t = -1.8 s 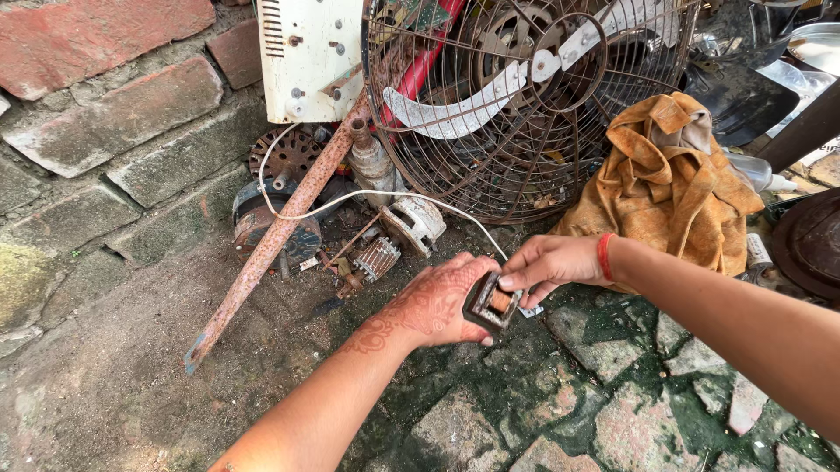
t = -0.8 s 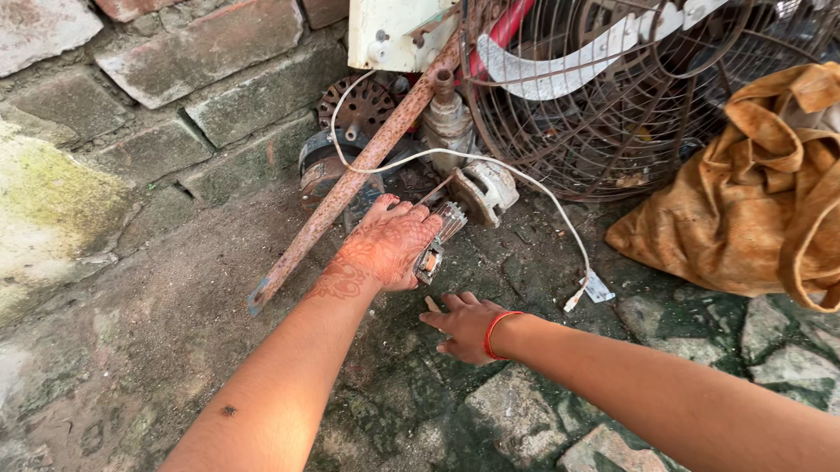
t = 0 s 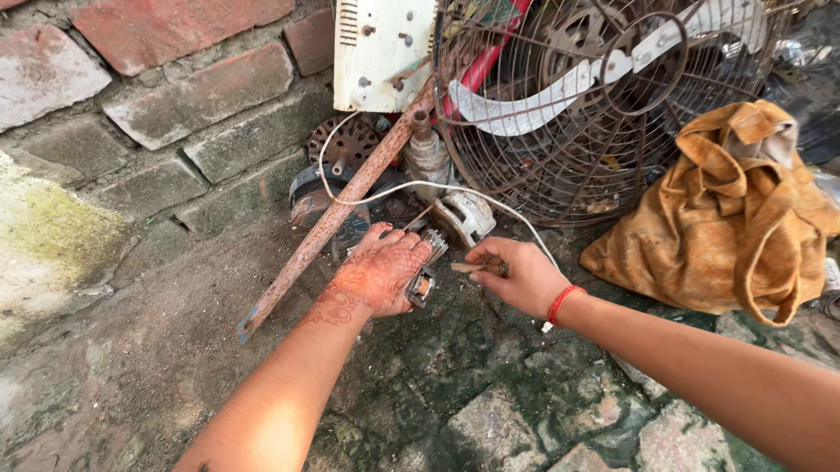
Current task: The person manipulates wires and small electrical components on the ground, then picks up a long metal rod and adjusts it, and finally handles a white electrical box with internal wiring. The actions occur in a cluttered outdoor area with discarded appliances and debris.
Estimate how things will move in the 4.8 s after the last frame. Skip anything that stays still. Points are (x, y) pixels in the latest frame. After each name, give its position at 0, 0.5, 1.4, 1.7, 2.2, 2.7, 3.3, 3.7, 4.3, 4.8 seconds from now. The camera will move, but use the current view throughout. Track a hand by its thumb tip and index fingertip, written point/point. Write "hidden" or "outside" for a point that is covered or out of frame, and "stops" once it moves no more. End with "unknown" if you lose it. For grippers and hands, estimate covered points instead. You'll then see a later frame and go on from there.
small metal transformer with copper coil: (420, 287) (469, 264) (473, 258) (476, 258) (480, 258) (482, 259) (485, 250) (486, 244) (482, 248) (480, 247)
small flat wooden stick: (470, 267) (499, 258) (507, 254) (505, 267) (507, 269) (507, 255) (525, 242) (531, 221) (516, 242) (511, 258)
left hand: (409, 302)/(426, 245) (462, 297)/(461, 232) (473, 295)/(460, 227) (471, 292)/(466, 218) (476, 292)/(470, 219) (470, 285)/(474, 223) (469, 259)/(508, 217) (470, 264)/(488, 200) (472, 266)/(475, 212) (476, 264)/(468, 218)
right hand: (477, 278)/(473, 263) (503, 266)/(492, 253) (511, 257)/(502, 250) (511, 267)/(499, 264) (514, 265)/(502, 266) (516, 260)/(504, 257) (522, 248)/(515, 242) (527, 228)/(522, 221) (517, 250)/(517, 243) (516, 266)/(518, 258)

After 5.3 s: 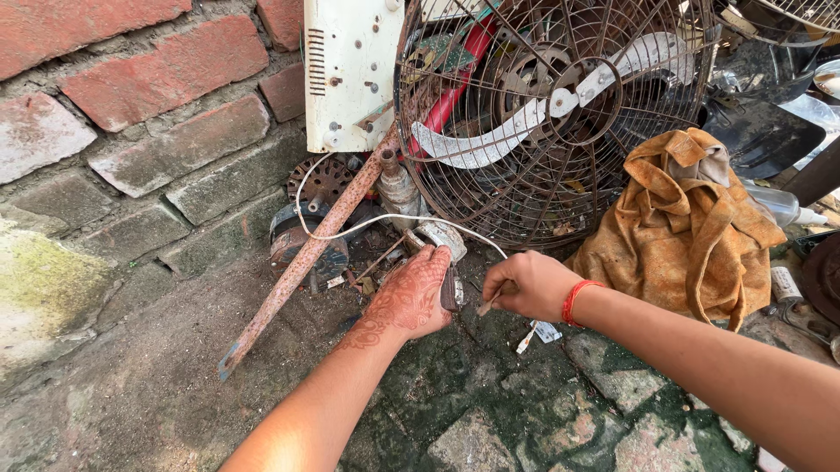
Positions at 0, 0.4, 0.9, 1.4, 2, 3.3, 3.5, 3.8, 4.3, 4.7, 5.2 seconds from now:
small flat wooden stick: (490, 304) (492, 289) (467, 278) (459, 270) (468, 268) (475, 279) (478, 261) (468, 266) (480, 274) (485, 271) hidden
left hand: (452, 308)/(445, 244) (453, 301)/(443, 245) (456, 295)/(442, 259) (453, 303)/(440, 261) (451, 317)/(441, 242) (457, 320)/(446, 240) (456, 320)/(444, 246) (454, 318)/(441, 267) (457, 317)/(443, 250) (460, 323)/(447, 252) (461, 324)/(446, 264)
right hand: (490, 298)/(487, 296) (494, 291)/(493, 286) (476, 282)/(475, 281) (470, 273)/(471, 271) (472, 272)/(476, 268) (479, 281)/(491, 282) (483, 268)/(492, 268) (477, 269)/(481, 268) (483, 275)/(487, 276) (492, 275)/(493, 270) (469, 291)/(462, 276)

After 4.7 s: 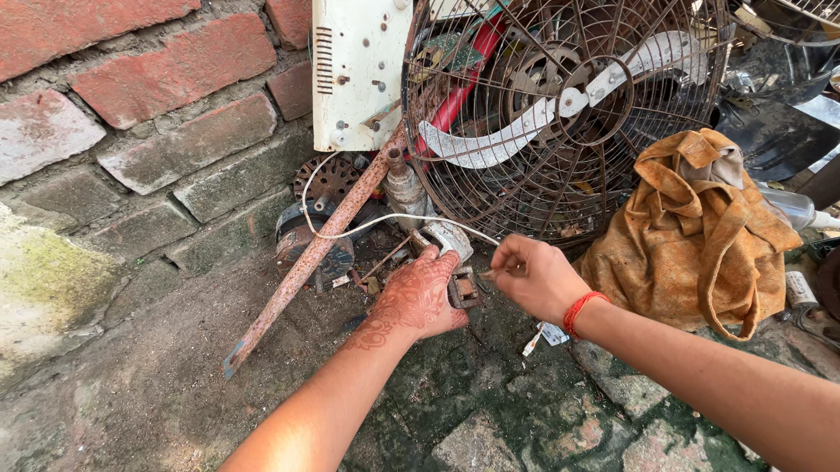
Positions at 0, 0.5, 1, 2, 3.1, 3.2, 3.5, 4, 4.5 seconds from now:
small metal transformer with copper coil: (462, 288) (464, 289) (464, 290) (468, 294) (473, 298) (476, 299) (476, 301) (469, 310) (492, 295)
left hand: (465, 326)/(452, 254) (466, 327)/(451, 267) (472, 325)/(454, 274) (469, 331)/(454, 276) (462, 330)/(466, 272) (463, 330)/(470, 274) (463, 329)/(470, 275) (447, 335)/(468, 288) (471, 301)/(500, 264)
right hand: (498, 279)/(498, 273) (475, 294)/(467, 279) (478, 297)/(474, 289) (485, 304)/(474, 288) (513, 291)/(527, 287) (508, 289)/(515, 285) (510, 289)/(510, 292) (473, 330)/(469, 285) (488, 299)/(497, 284)

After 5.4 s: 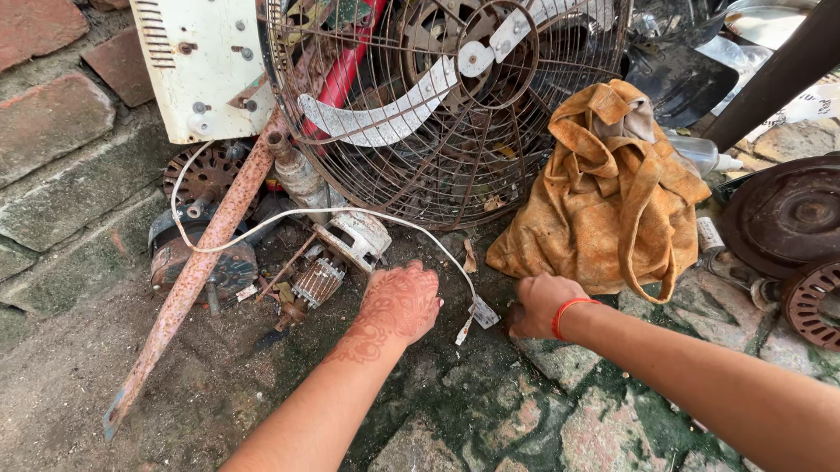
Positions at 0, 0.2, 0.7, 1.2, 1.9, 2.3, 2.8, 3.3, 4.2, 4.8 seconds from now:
small metal transformer with copper coil: (517, 319) (529, 324) (529, 324) (523, 313) (420, 215) (391, 241) (393, 243) (427, 249) (767, 229) (768, 259)
left hand: (435, 308)/(421, 300) (445, 281)/(439, 266) (438, 200)/(453, 221) (457, 241)/(446, 280) (408, 211)/(414, 211) (407, 219)/(402, 220) (394, 217)/(396, 222) (428, 227)/(429, 234) (694, 160)/(661, 166) (646, 222)/(628, 185)
right hand: (509, 334)/(532, 298) (506, 296)/(530, 287) (507, 319)/(477, 264) (528, 333)/(538, 301) (422, 213)/(421, 221) (403, 255)/(401, 233) (400, 261)/(401, 232) (428, 270)/(424, 242) (766, 261)/(766, 231) (785, 270)/(759, 241)

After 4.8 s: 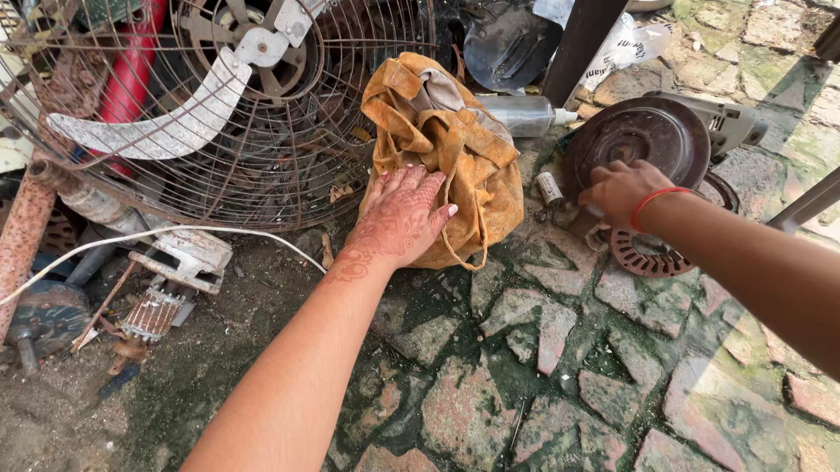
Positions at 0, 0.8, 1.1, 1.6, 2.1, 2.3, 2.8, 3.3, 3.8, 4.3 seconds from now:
small metal transformer with copper coil: (585, 220) (561, 233) hidden hidden hidden hidden hidden hidden hidden hidden
long rusty metal rod: (16, 256) (16, 256) (16, 256) (16, 256) (16, 256) (16, 256) (7, 351) (24, 313) (15, 313) (13, 312)
left hand: (451, 209)/(436, 171) (428, 141)/(410, 119) (324, 106)/(378, 110) (112, 114)/(189, 134) outside outside (20, 383)/outside (23, 365)/outside (5, 371)/outside outside
right hand: (601, 229)/(581, 203) (489, 118)/(485, 93) (327, 148)/(298, 83) outside/(57, 49) (125, 202)/(98, 118) (153, 193)/(109, 106) (217, 177)/(115, 114) (227, 181)/(118, 113) stops

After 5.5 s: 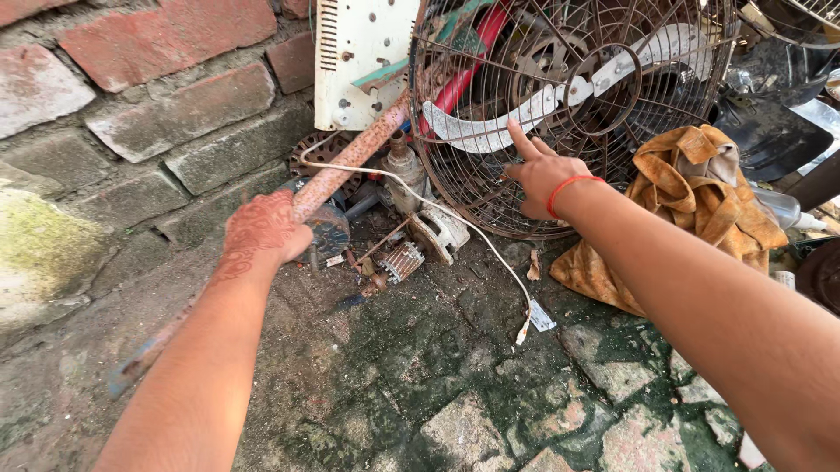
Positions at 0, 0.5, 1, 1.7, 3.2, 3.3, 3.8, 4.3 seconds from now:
long rusty metal rod: (282, 220) (243, 208) (216, 200) (230, 230) (231, 249) (243, 255) (279, 252) (304, 265)
left hand: (298, 228)/(287, 211) (268, 224)/(252, 203) (236, 221)/(223, 197) (231, 255)/(233, 209) (259, 270)/(243, 263) (276, 272)/(257, 273) (284, 279)/(272, 282) (302, 308)/(292, 299)
right hand: (536, 207)/(502, 169) (510, 229)/(496, 194) (476, 244)/(464, 207) (501, 248)/(492, 215) (385, 267)/(385, 246) (363, 260)/(366, 242) (297, 198)/(307, 226) (307, 203)/(312, 217)

